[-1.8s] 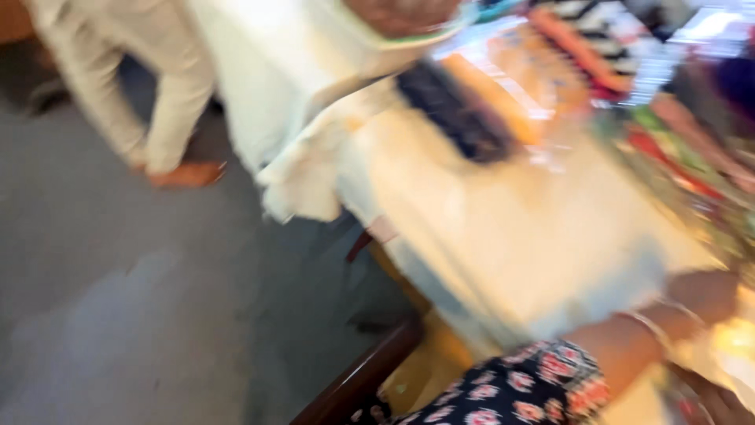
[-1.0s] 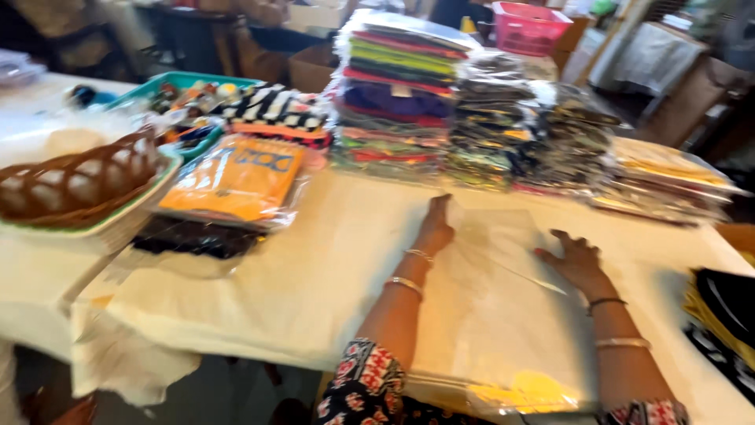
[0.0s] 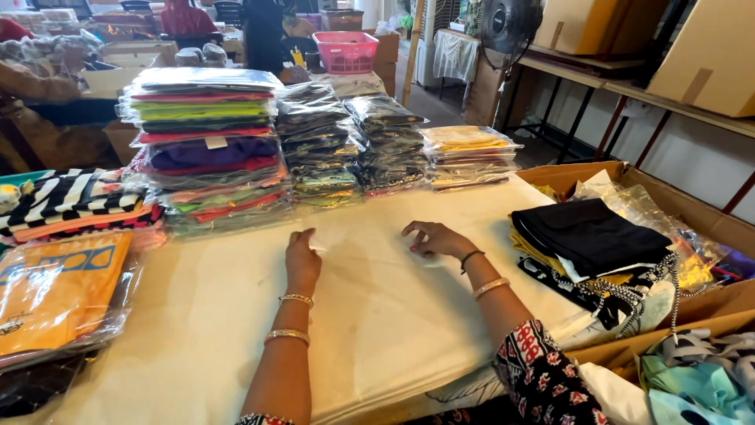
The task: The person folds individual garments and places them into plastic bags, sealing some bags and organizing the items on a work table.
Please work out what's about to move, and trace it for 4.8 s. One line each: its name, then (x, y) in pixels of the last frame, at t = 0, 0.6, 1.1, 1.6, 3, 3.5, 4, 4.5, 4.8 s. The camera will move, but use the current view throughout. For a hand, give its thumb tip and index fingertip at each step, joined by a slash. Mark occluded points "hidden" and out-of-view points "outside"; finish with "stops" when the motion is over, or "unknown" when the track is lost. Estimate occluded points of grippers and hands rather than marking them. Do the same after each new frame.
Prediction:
clear plastic bag: (373, 272) (386, 276) (362, 281) (372, 269) (364, 271) (363, 261) (369, 256) (357, 267) (360, 264)
left hand: (314, 256)/(316, 230) (321, 247)/(318, 232) (301, 261)/(308, 248) (361, 280)/(349, 252) (374, 282)/(367, 274) (383, 282)/(377, 277) (359, 257)/(357, 260) (369, 267)/(364, 258) (382, 302)/(374, 266)
right hand: (414, 248)/(406, 234) (422, 232)/(415, 234) (411, 249)/(404, 242) (413, 269)/(390, 239) (417, 237)/(411, 235) (417, 258)/(400, 226) (398, 251)/(389, 223) (407, 268)/(396, 264) (419, 230)/(417, 227)

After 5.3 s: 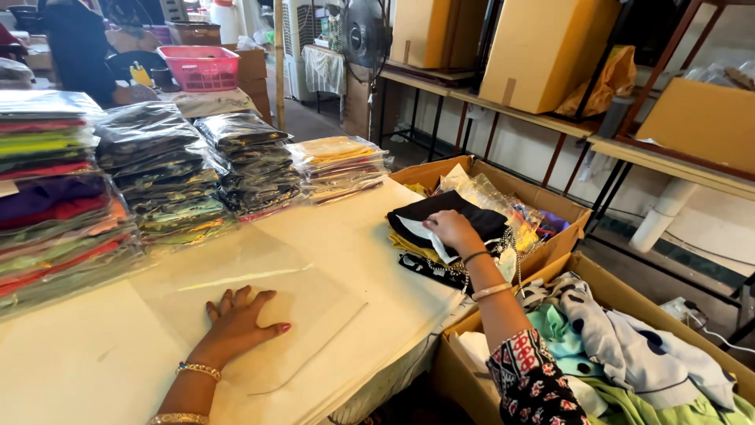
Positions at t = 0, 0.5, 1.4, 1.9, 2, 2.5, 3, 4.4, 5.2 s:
clear plastic bag: (250, 301) (247, 302) (249, 298) (253, 299) (255, 292) (224, 261) stops
folded black garment: (451, 220) (450, 219) (446, 218) (454, 217) (458, 215) (467, 192) (523, 190) (456, 216) (456, 216)
folded yellow drawstring shorts: hidden hidden hidden (422, 232) (422, 232) (422, 232) (444, 232) (305, 235) (282, 290)
left hand: (287, 330)/(271, 294) (287, 329)/(270, 294) (285, 331)/(270, 295) (284, 342)/(268, 303) (284, 345)/(268, 306) (348, 253)/(339, 246) (424, 216)/(405, 216) (289, 201)/(286, 188) (273, 330)/(268, 293)
right hand: (425, 224)/(429, 219) (431, 211)/(436, 212) (416, 256)/(425, 219) (437, 225)/(437, 224) (440, 220)/(441, 216) (477, 198)/(482, 192) (555, 194)/(554, 187) (339, 224)/(333, 206) (317, 278)/(306, 276)

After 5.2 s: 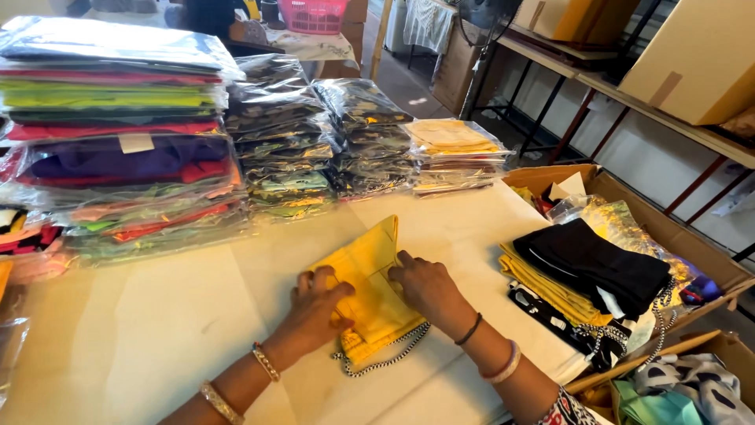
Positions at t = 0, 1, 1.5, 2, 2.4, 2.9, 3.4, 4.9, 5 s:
clear plastic bag: (336, 283) (304, 328) (314, 343) (311, 305) (325, 287) (322, 296) (334, 294) (305, 312) (309, 309)
folded yellow drawstring shorts: (368, 289) (377, 274) (478, 274) (444, 299) (410, 325) (432, 331) (424, 321) (377, 338) (374, 333)
left hand: (348, 325)/(350, 285) (392, 399)/(377, 354) (382, 362)/(382, 342) (376, 329)/(376, 319) (346, 332)/(372, 284) (365, 396)/(388, 312) (363, 379)/(391, 297) (360, 378)/(402, 328) (363, 377)/(403, 334)
right hand: (404, 284)/(393, 278) (409, 296)/(412, 279) (495, 305)/(491, 283) unknown

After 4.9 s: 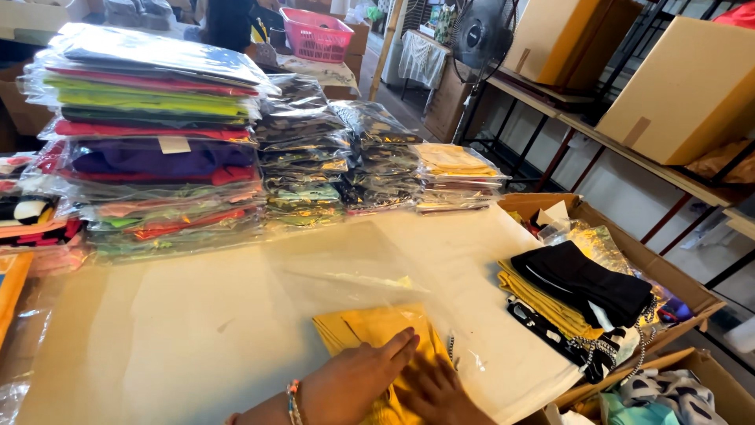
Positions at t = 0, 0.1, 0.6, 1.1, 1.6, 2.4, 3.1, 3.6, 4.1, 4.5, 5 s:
clear plastic bag: (366, 301) (363, 302) (357, 312) (368, 308) (368, 304) (367, 308) (367, 317) (377, 326) (372, 321) stops
folded yellow drawstring shorts: (380, 352) (378, 346) (351, 301) (335, 270) (339, 274) (336, 273) (344, 278) (346, 285) (337, 287) stops
left hand: (372, 386)/(412, 338) (373, 386)/(411, 344) (378, 395)/(412, 350) (382, 392)/(412, 346) (401, 389)/(418, 354) (396, 385)/(412, 347) unknown
right hand: (417, 407)/(402, 384) (422, 406)/(400, 375) (378, 343)/(357, 313) (370, 294)/(335, 270) (382, 385)/(365, 356) (361, 299)/(361, 259) (403, 367)/(408, 316) (463, 364)/(454, 361) (368, 281)/(356, 260) (353, 277)/(342, 248) (354, 277)/(343, 248)

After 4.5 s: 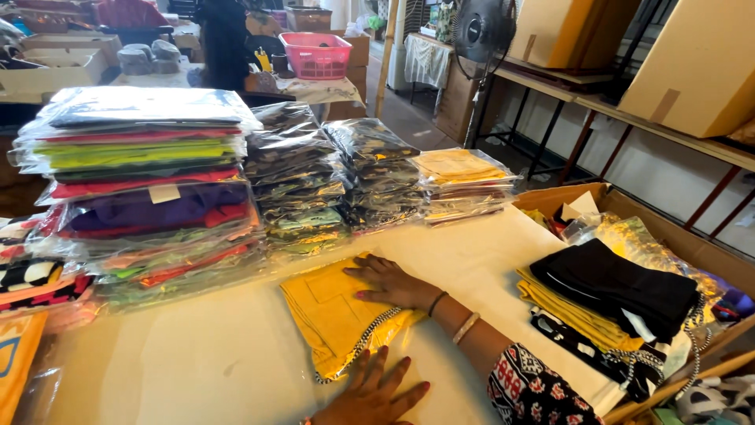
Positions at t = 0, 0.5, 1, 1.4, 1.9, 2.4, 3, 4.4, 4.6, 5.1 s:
left hand: outside/(426, 385) (411, 418)/(427, 386) (353, 326)/(340, 292) (342, 346)/(326, 298) (331, 338)/(307, 294) (366, 380)/(354, 312) (357, 373)/(338, 318) (359, 389)/(343, 317) (356, 392)/(339, 318) (319, 379)/(296, 336)
right hand: (359, 299)/(346, 269) (360, 299)/(348, 269) (361, 305)/(349, 272) (371, 296)/(361, 266) (389, 280)/(385, 258) (415, 318)/(390, 278) (423, 312)/(397, 277) (436, 324)/(418, 297) (432, 311)/(417, 295) (435, 315)/(424, 300)

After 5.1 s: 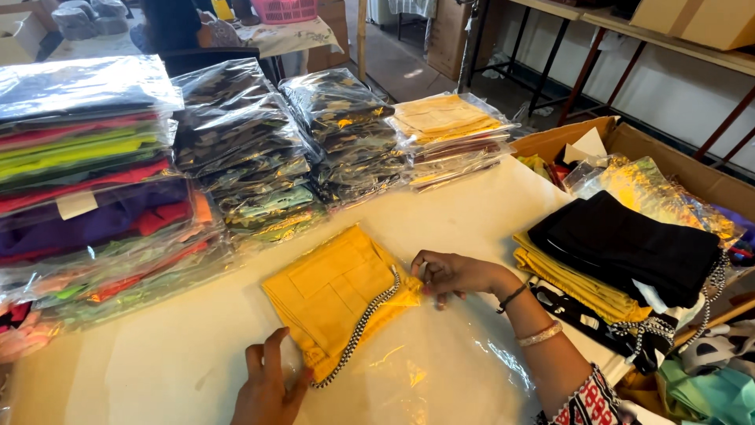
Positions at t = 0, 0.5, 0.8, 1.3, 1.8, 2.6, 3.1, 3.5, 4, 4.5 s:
clear plastic bag: (377, 336) (380, 333) (375, 322) (357, 304) (347, 304) (343, 286) (323, 286) (316, 292) (336, 279) (303, 292)
folded yellow drawstring shorts: (340, 297) (345, 294) (346, 283) (339, 277) (326, 277) (328, 272) (314, 278) (312, 281) (332, 274) (302, 286)
left hand: (309, 370)/(281, 327) (324, 386)/(299, 332) (307, 369)/(284, 333) (271, 343)/(267, 328) (258, 340)/(255, 329) (256, 346)/(257, 343) (278, 343)/(264, 305) (279, 354)/(266, 335) (349, 387)/(354, 351) (294, 424)/(298, 383)
right hand: (428, 294)/(416, 278) (434, 294)/(423, 274) (436, 270)/(434, 264) (429, 261)/(416, 246) (414, 262)/(400, 243) (435, 245)/(427, 241) (401, 259)/(395, 250) (399, 251)/(394, 253) (414, 244)/(410, 243) (420, 274)/(417, 270)

